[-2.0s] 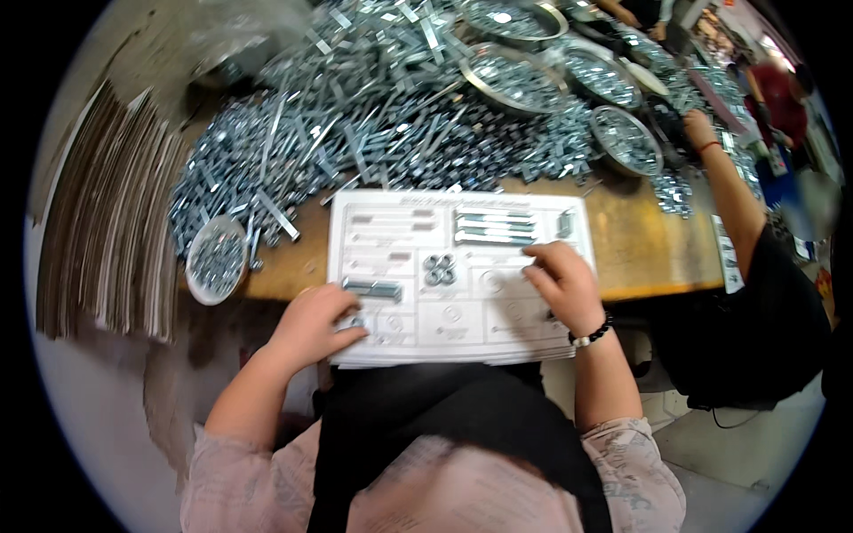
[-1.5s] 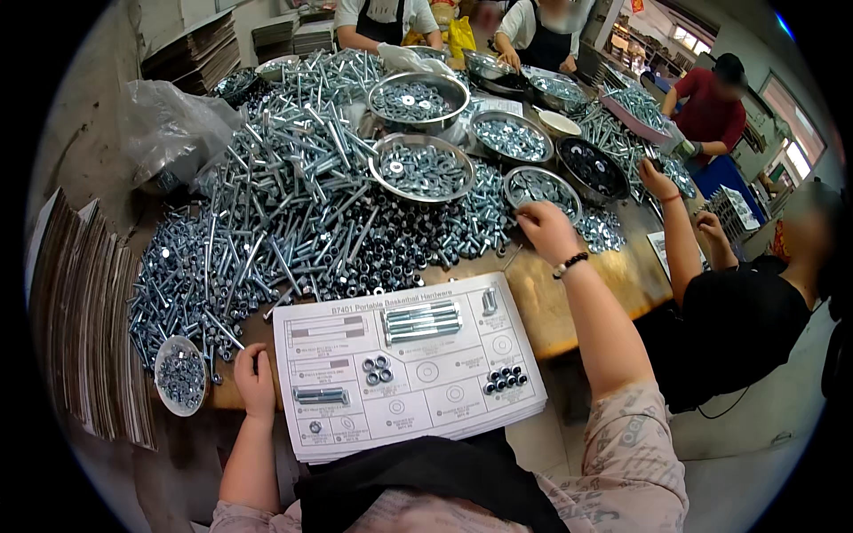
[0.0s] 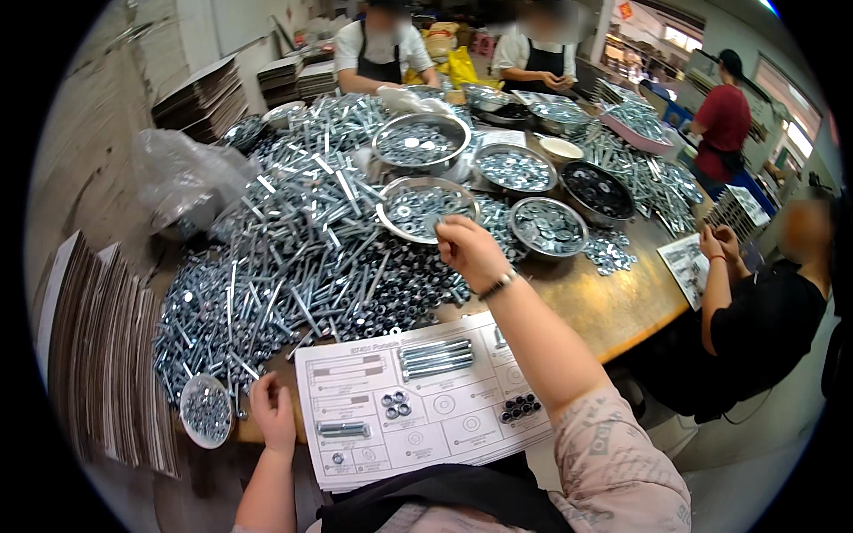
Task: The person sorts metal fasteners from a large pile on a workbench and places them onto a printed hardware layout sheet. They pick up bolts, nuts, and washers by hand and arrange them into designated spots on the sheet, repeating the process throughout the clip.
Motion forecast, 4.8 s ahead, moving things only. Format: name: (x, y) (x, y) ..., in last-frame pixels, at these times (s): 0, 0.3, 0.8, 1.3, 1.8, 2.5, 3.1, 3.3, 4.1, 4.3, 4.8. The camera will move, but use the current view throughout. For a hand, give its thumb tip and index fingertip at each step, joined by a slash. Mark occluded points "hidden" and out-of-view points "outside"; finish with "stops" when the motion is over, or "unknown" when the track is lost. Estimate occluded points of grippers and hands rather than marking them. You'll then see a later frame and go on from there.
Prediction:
stack of silver washers: (441, 227) (406, 361) (410, 402) (416, 416) (469, 419) stops
large flat washers: hidden hidden hidden hidden hidden hidden hidden hidden (562, 226) (564, 234) (567, 251)
left hand: (284, 391)/(275, 377) (397, 405)/(375, 340) (406, 405)/(419, 380) (415, 423)/(420, 402) (463, 427)/(473, 409) (463, 436)/(474, 407) (377, 413)/(380, 395) (367, 409)/(369, 392) (348, 411)/(352, 394) (346, 411)/(349, 394) (334, 408)/(337, 391)
right hand: (440, 227)/(436, 226) (421, 359)/(406, 361) (406, 410)/(401, 391) (419, 429)/(408, 409) (546, 357)/(532, 343) (549, 292)/(546, 285) (565, 244)/(563, 242) (555, 248)/(557, 242) (564, 228)/(560, 219) (566, 227)/(562, 224) (572, 249)/(565, 237)

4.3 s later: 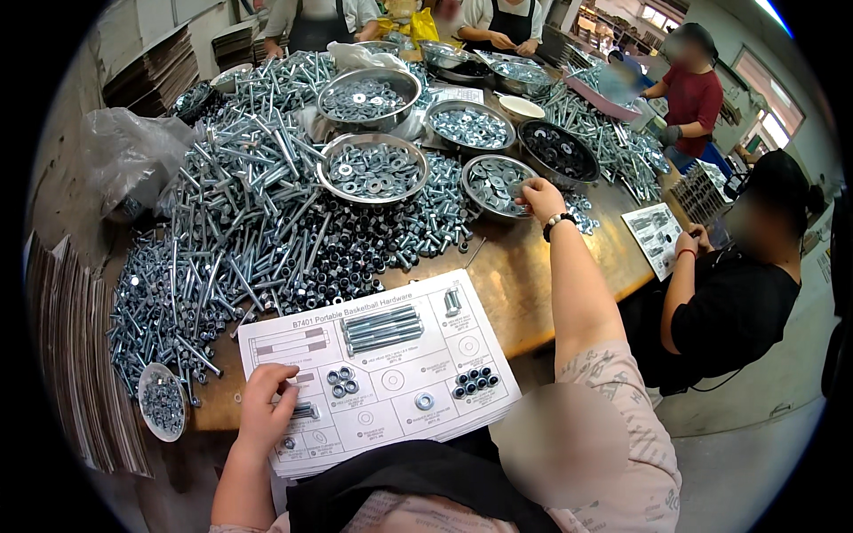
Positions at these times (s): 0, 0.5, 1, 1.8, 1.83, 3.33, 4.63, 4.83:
printed hardware layout sheet: (377, 372) (377, 372) (377, 372) (377, 372) (378, 370) (491, 337) (562, 293) (564, 297)
large flat washers: (520, 195) (525, 208) (470, 332) (621, 272) stops
left hand: (292, 393)/(293, 374) (279, 390)/(280, 371) (268, 390)/(271, 372) (247, 344)/(241, 319) (248, 343)/(242, 318) (392, 314)/(391, 283) (328, 364)/(330, 323) (338, 388)/(344, 349)
right hand: (523, 187)/(518, 184) (528, 210)/(520, 197) (471, 339)/(465, 329) (506, 330)/(506, 310) (512, 334)/(513, 316) (606, 344)/(601, 336) (627, 331)/(626, 326) (621, 302)/(624, 294)

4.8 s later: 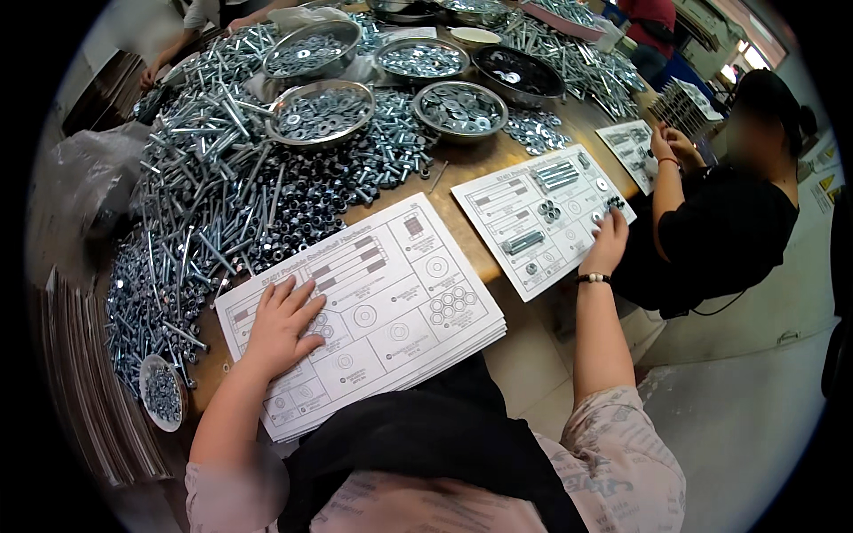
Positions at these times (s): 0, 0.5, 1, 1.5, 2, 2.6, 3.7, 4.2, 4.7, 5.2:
large flat washers: hidden hidden hidden (436, 228) (440, 260) stops
short silver bolts: hidden hidden hidden hidden hidden (411, 164) (418, 218) stops
left hand: (318, 339)/(318, 296) (328, 336)/(324, 294) (330, 338)/(325, 296) (324, 336)/(321, 293) (325, 331)/(324, 289) (327, 329)/(323, 290) (404, 228)/(405, 216) (416, 237)/(410, 213) (401, 238)/(395, 208) (345, 209)/(349, 203)
right hand: (606, 216)/(608, 208) (454, 124)/(455, 120) (446, 121)/(452, 113) (444, 227)/(437, 215) (442, 274)/(439, 256) (416, 177)/(413, 162) (427, 218)/(424, 209) (425, 210)/(419, 205) (428, 197)/(423, 186) (379, 185)/(379, 184)

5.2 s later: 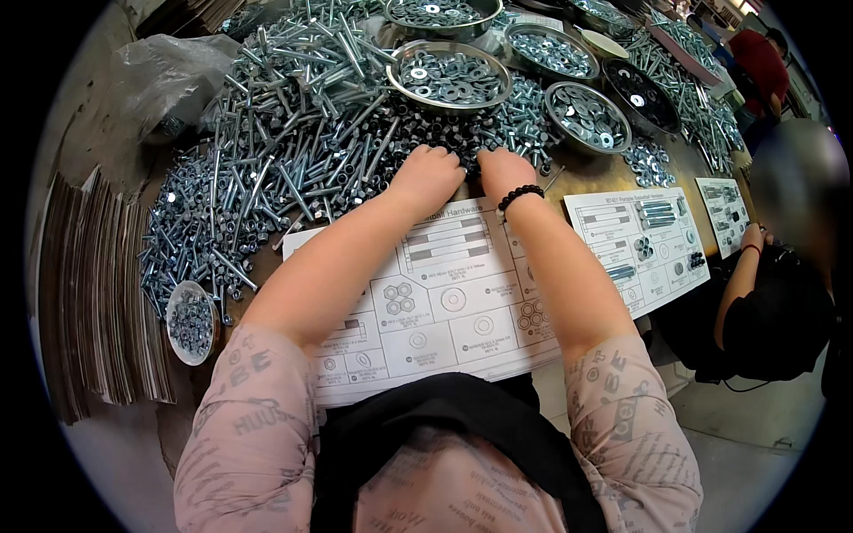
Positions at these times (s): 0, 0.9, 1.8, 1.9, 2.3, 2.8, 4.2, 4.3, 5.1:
pair of black lock nuts: hidden (479, 243) (522, 313) (523, 313) (531, 316) stops
pair of black lock nuts: hidden (531, 228) (549, 311) (549, 312) (553, 310) stops
pair of black lock nuts: hidden hidden hidden hidden hidden hidden hidden (492, 169) (535, 300)
pair of black lock nuts: hidden hidden hidden hidden hidden hidden (530, 177) (564, 223) (553, 295)
left hand: (448, 183)/(454, 178) (476, 251)/(488, 233) (508, 314)/(511, 298) (511, 314)/(514, 298) (523, 323)/(528, 307) (503, 295)/(515, 284) (460, 181)/(459, 175) (481, 196)/(485, 186) (521, 303)/(529, 292)
right hand: (489, 168)/(488, 167) (526, 243)/(522, 225) (562, 316)/(555, 299) (562, 314)/(555, 298) (554, 319)/(551, 305) (561, 296)/(557, 278) (521, 195)/(522, 179) (549, 241)/(551, 221) (562, 297)/(556, 285)

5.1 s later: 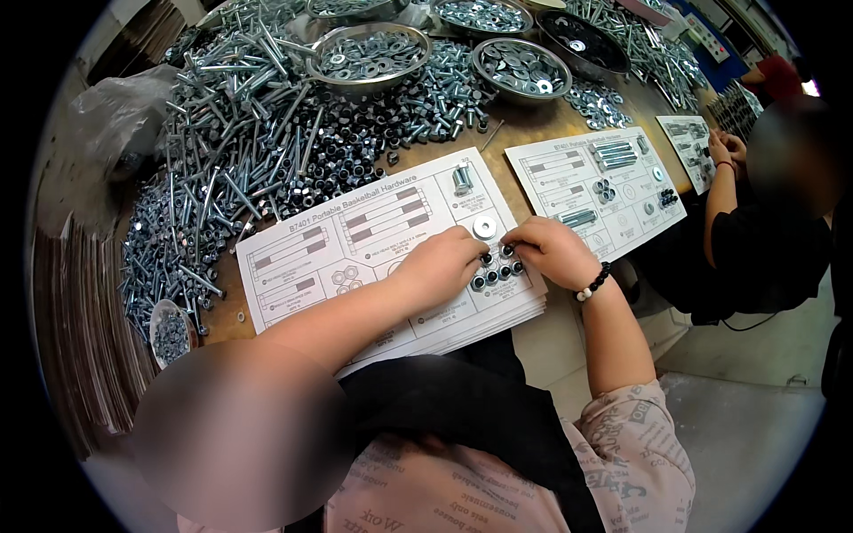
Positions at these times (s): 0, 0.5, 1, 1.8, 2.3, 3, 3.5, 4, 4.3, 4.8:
bunch of long silver bolts: hidden hidden hidden (269, 134) (276, 144) (289, 161) (394, 237) (378, 228) (370, 226) (380, 217)
bunch of long silver bolts: hidden hidden hidden (314, 114) (325, 162) (392, 160) (465, 170) (436, 173) (366, 213) (372, 204)
left hand: (474, 265)/(482, 252) (468, 263)/(484, 251) (298, 203)/(301, 185) (263, 139)/(260, 131) (301, 120)/(296, 102) (281, 187)/(288, 183) (373, 273)/(385, 252) (350, 253)/(347, 239) (356, 246)/(351, 214) (370, 235)/(368, 206)
right hand: (519, 252)/(510, 241) (520, 244)/(510, 237) (407, 176)/(395, 166) (313, 159)/(317, 156) (348, 165)/(344, 153) (401, 185)/(399, 170) (453, 199)/(449, 179) (425, 184)/(441, 184) (380, 214)/(389, 204) (394, 206)/(406, 196)

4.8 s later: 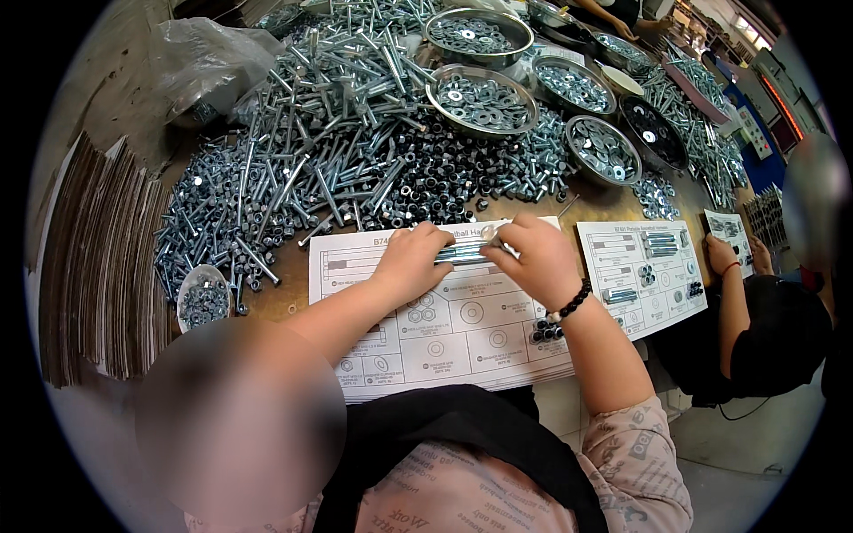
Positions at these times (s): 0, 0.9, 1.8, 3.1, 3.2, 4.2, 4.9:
bunch of long silver bolts: (460, 255) (467, 260) (477, 263) hidden hidden hidden hidden
single long silver bolt: hidden (397, 171) (477, 243) hidden hidden hidden hidden
left hand: (445, 268)/(449, 241) (397, 188)/(390, 180) (462, 281)/(457, 244) (252, 239)/(242, 206) (254, 236)/(247, 205) (262, 249)/(262, 236) (288, 322)/(263, 292)
right hand: (487, 251)/(498, 245) (497, 267)/(499, 242) (529, 214)/(502, 208) (358, 241)/(354, 231) (348, 241)/(345, 232) (327, 220)/(325, 212) (301, 268)/(294, 257)

